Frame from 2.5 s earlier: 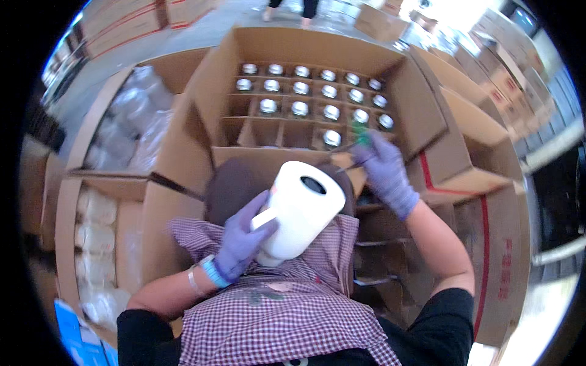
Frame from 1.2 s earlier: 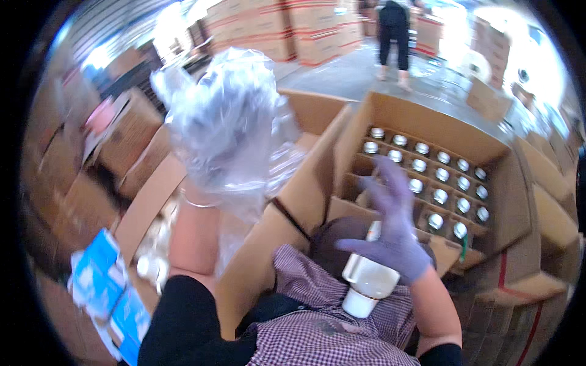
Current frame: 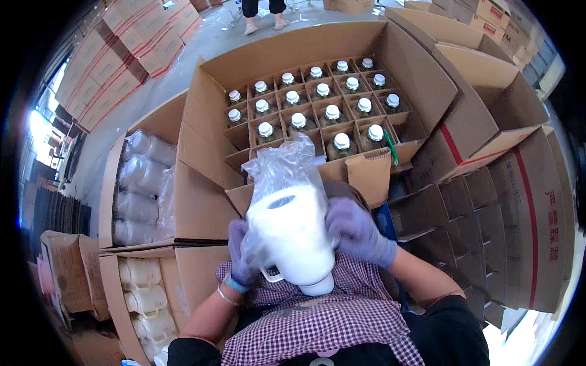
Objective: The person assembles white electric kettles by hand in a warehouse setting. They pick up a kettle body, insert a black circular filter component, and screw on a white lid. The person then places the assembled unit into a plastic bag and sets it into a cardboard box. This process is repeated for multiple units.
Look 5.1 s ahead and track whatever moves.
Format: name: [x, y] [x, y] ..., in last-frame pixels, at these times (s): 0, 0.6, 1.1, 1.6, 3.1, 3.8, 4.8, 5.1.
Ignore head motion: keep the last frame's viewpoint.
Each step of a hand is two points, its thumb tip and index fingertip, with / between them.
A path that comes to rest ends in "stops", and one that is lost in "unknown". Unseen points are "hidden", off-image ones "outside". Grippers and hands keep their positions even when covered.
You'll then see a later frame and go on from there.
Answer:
white kettle with handle: [293, 238] [480, 244] [512, 178] hidden hidden hidden hidden hidden
clear plastic bag: [284, 183] [430, 204] [501, 175] hidden hidden hidden hidden hidden
white kettle with handle: [169, 362] [169, 362] [169, 362] [169, 362] [258, 238] [233, 222] [387, 138] [411, 150]
clear plastic bag: hidden hidden hidden [168, 359] [187, 307] stops
white cup-shaped lid: hidden hidden hidden hidden [327, 229] [334, 145] [340, 144] [340, 144]
white ring-shaped kettle base: hidden hidden hidden hidden [205, 242] [178, 234] [307, 108] [322, 107]
left hand: [262, 239]/[256, 231] [391, 267]/[391, 256] [245, 232]/[246, 220] [149, 342]/[149, 347] [267, 272]/[240, 251] [180, 248]/[195, 230] [316, 125]/[305, 118] [274, 143]/[259, 128]
right hand: [334, 238]/[337, 233] [400, 254]/[439, 222] [512, 187]/[522, 192] [499, 165]/[504, 165] [317, 238]/[326, 193] [316, 152]/[323, 127] [414, 183]/[436, 158] [442, 187]/[458, 168]

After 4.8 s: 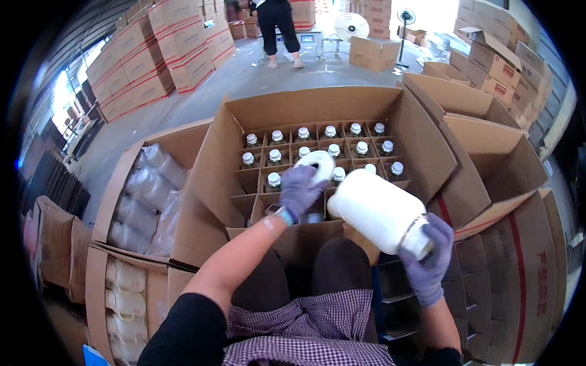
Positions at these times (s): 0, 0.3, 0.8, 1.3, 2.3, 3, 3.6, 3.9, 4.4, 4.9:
white kettle with handle: [380, 212] [401, 226] [389, 238] [293, 309] [238, 294] [232, 321] [259, 272] [243, 276] [261, 252] [207, 231]
white ring-shaped kettle base: [316, 168] [329, 169] stops
silver glass liner with white cap: [274, 181] [274, 184] [235, 213] [251, 245] [290, 310] [269, 336] [288, 285] [292, 276] [299, 263] [224, 196]
left hand: [322, 185]/[313, 176] [281, 193]/[269, 176] [242, 231]/[214, 168] [242, 335]/[231, 301] [260, 307]/[247, 257] [255, 316]/[243, 278] [274, 275]/[274, 250] [263, 277]/[265, 255] [235, 270]/[247, 249] [189, 266]/[189, 247]
right hand: [400, 252]/[423, 230] [427, 256]/[445, 239] [460, 242]/[453, 221] [326, 273]/[323, 259] [269, 353]/[296, 284] outside/[253, 342] [271, 280]/[273, 265] [248, 302]/[243, 288] [289, 262]/[281, 240] [334, 210]/[343, 189]

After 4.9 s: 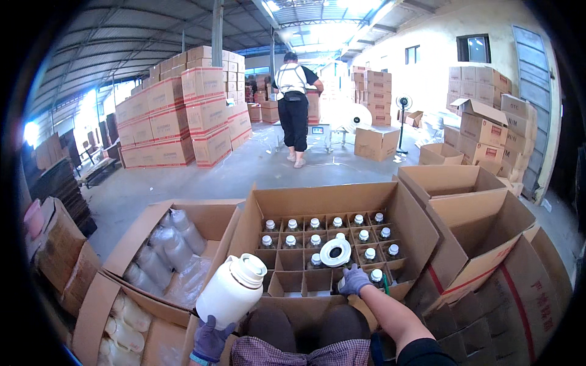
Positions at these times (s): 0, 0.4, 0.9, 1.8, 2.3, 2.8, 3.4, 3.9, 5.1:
white kettle with handle: [229, 293] [268, 320] [290, 330] [302, 338] [302, 338] [302, 338] [302, 338] [305, 335] [300, 338]
white cup-shaped lid: [344, 285] [320, 329] [318, 358] hidden hidden hidden outside outside outside
white ring-shaped kettle base: [336, 252] [336, 252] [336, 252] [294, 282] [305, 278] [286, 280] [292, 281] [307, 302] [298, 308]
black circular insert: [336, 252] [336, 252] [336, 252] [298, 286] [300, 277] [300, 279] [303, 275] [310, 299] [298, 307]
left hand: [212, 318]/[211, 303] [234, 334]/[237, 321] [268, 349]/[270, 332] [279, 293]/[288, 276] [303, 308]/[298, 276] [301, 300]/[293, 265] [295, 300]/[274, 263] [299, 313]/[303, 295] [277, 312]/[277, 305]
right hand: [338, 287]/[346, 269] [320, 338]/[313, 326] [326, 303]/[334, 287] [300, 270]/[305, 241] [295, 291]/[296, 266] [292, 291]/[290, 265] [293, 285]/[295, 258] [330, 291]/[322, 278] [320, 330]/[307, 322]

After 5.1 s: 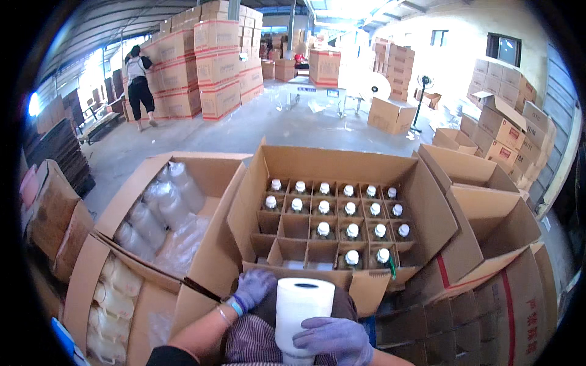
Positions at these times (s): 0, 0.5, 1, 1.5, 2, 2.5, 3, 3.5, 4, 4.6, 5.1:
white kettle with handle: [303, 318] [297, 359] [298, 359] [317, 345] [309, 351] [297, 362] [295, 322] [313, 319] [305, 329] [305, 329] [315, 315]
clear plastic bag: [160, 329] [160, 329] [160, 329] [160, 329] [160, 329] [160, 329] [160, 329] [181, 333] [190, 272] [330, 285] [320, 305]
white cup-shaped lid: [298, 358] hidden hidden hidden hidden hidden hidden [301, 359] [300, 360] [300, 360] outside
white ring-shaped kettle base: [306, 286] [311, 299] [316, 310] [321, 321] [321, 340] [324, 361] [295, 289] [318, 283] [315, 288] [312, 294] hidden
black circular insert: [307, 285] hidden hidden hidden [327, 338] [331, 359] hidden hidden hidden hidden hidden
left hand: [279, 284]/[279, 274] [319, 322]/[326, 313] [283, 348]/[293, 326] [301, 349]/[300, 322] [300, 362]/[295, 325] [287, 364]/[303, 331] outside/[294, 323] [164, 306]/[162, 312] [205, 331]/[202, 327] [284, 323]/[282, 319] [324, 360]/[324, 357]
right hand: [329, 316]/[315, 304] outside outside/[283, 345] [313, 344]/[298, 316] [310, 357]/[299, 320] outside/[291, 348] [318, 293]/[315, 285] [333, 290]/[328, 281] [227, 259]/[228, 212] [337, 321]/[337, 313] outside/[332, 349]

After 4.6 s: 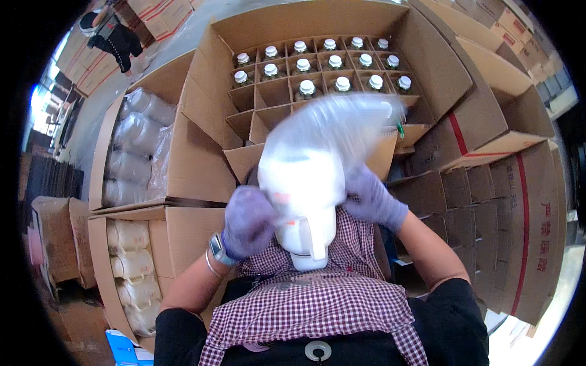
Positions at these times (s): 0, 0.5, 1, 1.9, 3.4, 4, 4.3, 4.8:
white kettle with handle: [305, 209] [309, 195] [451, 221] hidden hidden hidden hidden hidden
clear plastic bag: [320, 151] [331, 193] [495, 236] hidden hidden hidden hidden hidden
white cup-shaped lid: [309, 259] [335, 263] hidden hidden hidden hidden hidden hidden
cardboard box of white kettles: [160, 270] [160, 270] [160, 270] [160, 270] [131, 322] [175, 292] [168, 295] [163, 294]
white kettle with handle: hidden hidden hidden hidden hidden [174, 303] [170, 287] [173, 273]
clear plastic bag: hidden hidden hidden hidden hidden [182, 312] [182, 312] [149, 271]
white cup-shaped lid: hidden hidden hidden hidden hidden [200, 325] [200, 287] [194, 260]
left hand: [275, 215]/[272, 209] [332, 256]/[332, 250] [441, 307]/[457, 299] [125, 279]/[104, 284] unknown
right hand: [341, 197]/[339, 186] [331, 275]/[342, 236] [449, 263]/[453, 233] [487, 183]/[496, 179] [235, 290]/[226, 290] [224, 281]/[213, 276] [212, 285]/[208, 273] [193, 292]/[175, 272]

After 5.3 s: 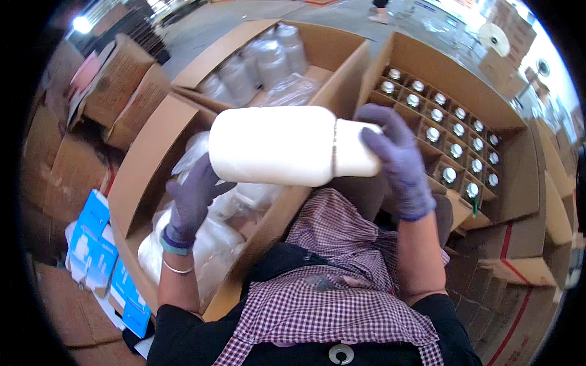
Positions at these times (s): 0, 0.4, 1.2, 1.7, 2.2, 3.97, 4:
white kettle with handle: [279, 146] [304, 125] [421, 153] [461, 193] [499, 248] [422, 201] [425, 200]
white cup-shaped lid: [359, 148] [394, 174] [451, 178] stops
white ring-shaped kettle base: [215, 146] [234, 81] [380, 113] [396, 140] [395, 132] [402, 142] [402, 142]
left hand: [196, 168]/[214, 148] [255, 126]/[235, 91] [383, 120]/[383, 115] [399, 119]/[405, 124] [427, 163]/[431, 150] [387, 208]/[390, 164] [390, 208]/[399, 166]
right hand: [364, 131]/[365, 110] [396, 174]/[399, 149] [457, 200]/[465, 171] [455, 245]/[474, 228] [492, 293]/[503, 292] [466, 216]/[459, 204] [470, 219]/[467, 204]

